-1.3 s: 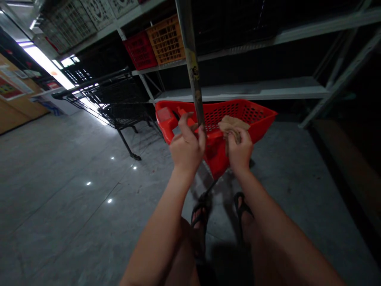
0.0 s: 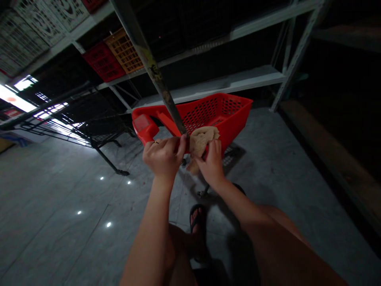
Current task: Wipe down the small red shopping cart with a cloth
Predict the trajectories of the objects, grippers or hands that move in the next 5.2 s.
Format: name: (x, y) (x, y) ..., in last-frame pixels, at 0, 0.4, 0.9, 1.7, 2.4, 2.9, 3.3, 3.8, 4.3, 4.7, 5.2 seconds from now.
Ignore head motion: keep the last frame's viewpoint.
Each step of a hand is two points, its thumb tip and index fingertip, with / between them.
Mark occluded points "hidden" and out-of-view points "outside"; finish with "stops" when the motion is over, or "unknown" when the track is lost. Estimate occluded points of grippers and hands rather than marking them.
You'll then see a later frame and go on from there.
small red shopping cart: (199, 127) (200, 128) (198, 128) (202, 130) (200, 134) (195, 133) (197, 136) (192, 130) (187, 134) (177, 134) (187, 125)
tan cloth: (202, 141) (202, 158) (199, 146) (226, 129) (201, 179) (197, 156) (204, 186) (204, 145) (207, 133) (193, 96) (208, 130)
left hand: (183, 135)/(179, 143) (183, 139)/(181, 143) (181, 139)/(177, 146) (173, 142)/(172, 154) (173, 144)/(174, 154) (172, 144)/(175, 152) (171, 142)/(177, 150) (176, 142)/(178, 149) (136, 145)/(159, 152) (153, 140)/(173, 146) (163, 138)/(181, 146)
right hand: (193, 152)/(200, 144) (200, 167)/(197, 158) (197, 154)/(200, 148) (221, 134)/(226, 123) (203, 174)/(205, 169) (191, 169)/(192, 159) (209, 183)/(211, 179) (200, 151)/(199, 144) (199, 137)/(198, 134) (184, 107)/(195, 75) (201, 137)/(207, 123)

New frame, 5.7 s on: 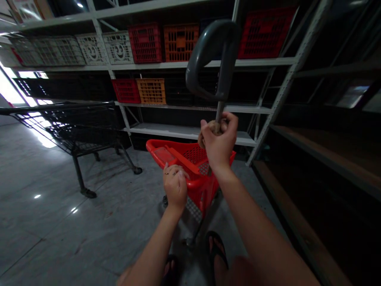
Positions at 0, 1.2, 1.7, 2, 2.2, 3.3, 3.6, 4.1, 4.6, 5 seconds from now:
small red shopping cart: (193, 165) (190, 167) (190, 166) (190, 167) (191, 169) (190, 173) (196, 174) (199, 167) (207, 171) (205, 172)
tan cloth: (211, 130) (204, 164) (210, 181) (192, 173) (188, 172) (190, 169) (173, 157) (225, 175) (197, 163) (198, 166)
left hand: (179, 172)/(187, 180) (179, 175)/(188, 182) (177, 176)/(187, 183) (182, 187)/(182, 163) (200, 203)/(187, 166) (182, 167)/(187, 162) (167, 157)/(168, 152) (225, 177)/(229, 171) (193, 165)/(200, 158) (200, 175)/(206, 167)
right hand: (203, 121)/(217, 113) (203, 157)/(206, 152) (196, 197)/(203, 184) (193, 190)/(185, 175) (208, 174)/(187, 167) (218, 175)/(221, 191) (228, 172)/(231, 184) (227, 172)/(223, 173) (225, 172)/(225, 175) (232, 169)/(229, 170)

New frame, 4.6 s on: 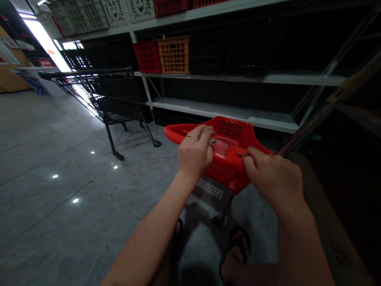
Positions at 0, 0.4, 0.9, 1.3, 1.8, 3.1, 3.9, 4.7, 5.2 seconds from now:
small red shopping cart: (223, 153) (220, 154) (208, 152) (215, 156) (224, 155) (238, 164) (233, 160) (235, 166) (241, 163)
tan cloth: (211, 141) (212, 144) (224, 163) (200, 146) (202, 149) (253, 196) (225, 150) (233, 162) (239, 170)
left hand: (206, 142)/(216, 135) (213, 155)/(222, 148) (225, 168)/(238, 157) (197, 142)/(204, 138) (198, 147)/(207, 143) (243, 191)/(260, 194) (226, 150)/(224, 144) unknown
right hand: (247, 156)/(247, 160) (258, 155)/(254, 156) (238, 157)/(236, 151) (255, 161)/(253, 161) (247, 150)/(247, 144) (287, 176)/(285, 190) (243, 158)/(257, 172) (264, 170)/(283, 186) (250, 151)/(250, 153)

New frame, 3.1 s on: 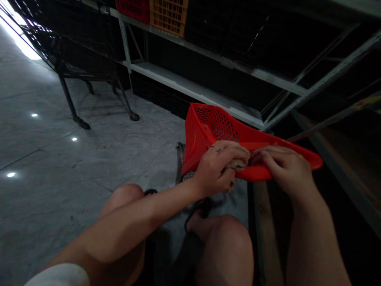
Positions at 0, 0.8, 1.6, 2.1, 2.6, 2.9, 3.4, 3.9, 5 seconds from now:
small red shopping cart: (223, 141) (222, 137) (222, 142) (224, 142) (230, 141) (230, 143) (237, 150) (247, 159) hidden
tan cloth: (237, 164) (212, 130) (216, 141) (219, 149) (212, 161) (235, 152) (241, 157) (248, 163) (232, 150)
left hand: (229, 161)/(244, 162) (212, 130)/(211, 124) unknown
right hand: (260, 153)/(254, 164) (231, 136)/(240, 149) (246, 147)/(256, 160) (236, 132)/(234, 134) (238, 144)/(236, 132) (246, 150)/(236, 138) unknown

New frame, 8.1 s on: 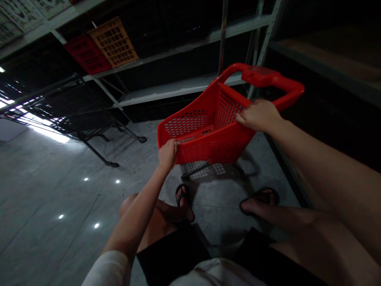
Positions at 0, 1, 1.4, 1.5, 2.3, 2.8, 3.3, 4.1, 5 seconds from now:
small red shopping cart: (214, 127) (212, 131) (220, 129) (220, 128) (220, 128) (213, 125) (219, 125) (233, 119) (231, 120)
tan cloth: (175, 146) (246, 137) (241, 106) (233, 101) (230, 97) (228, 126) (186, 144) (205, 134) (247, 121)
left hand: (177, 142)/(177, 142) (242, 121)/(252, 109) (246, 93)/(249, 95) (240, 88)/(242, 91) (237, 89)/(241, 91) (225, 130)/(241, 121) (189, 143)/(190, 140) (205, 140)/(203, 120) (206, 142)/(197, 145)
right hand: (235, 114)/(247, 120) (266, 110)/(273, 117) (272, 113)/(277, 120) (271, 112)/(278, 121) (264, 109)/(271, 116) (257, 106)/(265, 111) (265, 104)/(271, 111) (211, 132)/(207, 132) (242, 129)/(248, 121)

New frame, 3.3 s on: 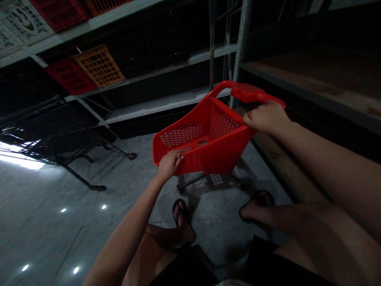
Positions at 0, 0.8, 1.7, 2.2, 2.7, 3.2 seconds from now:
small red shopping cart: (208, 137) (220, 130) (218, 131) stops
tan cloth: (178, 158) (196, 146) (232, 130) (236, 124) (218, 159) (226, 157)
left hand: (181, 156)/(182, 153) (197, 152)/(193, 133) (198, 153)/(190, 157) (207, 158)/(199, 162) (206, 154)/(196, 160) (211, 160)/(202, 169)
right hand: (245, 115)/(251, 120) (202, 143)/(198, 144) (229, 138)/(233, 130) (228, 125)/(233, 119) (214, 154)/(217, 153) (218, 154)/(221, 155)

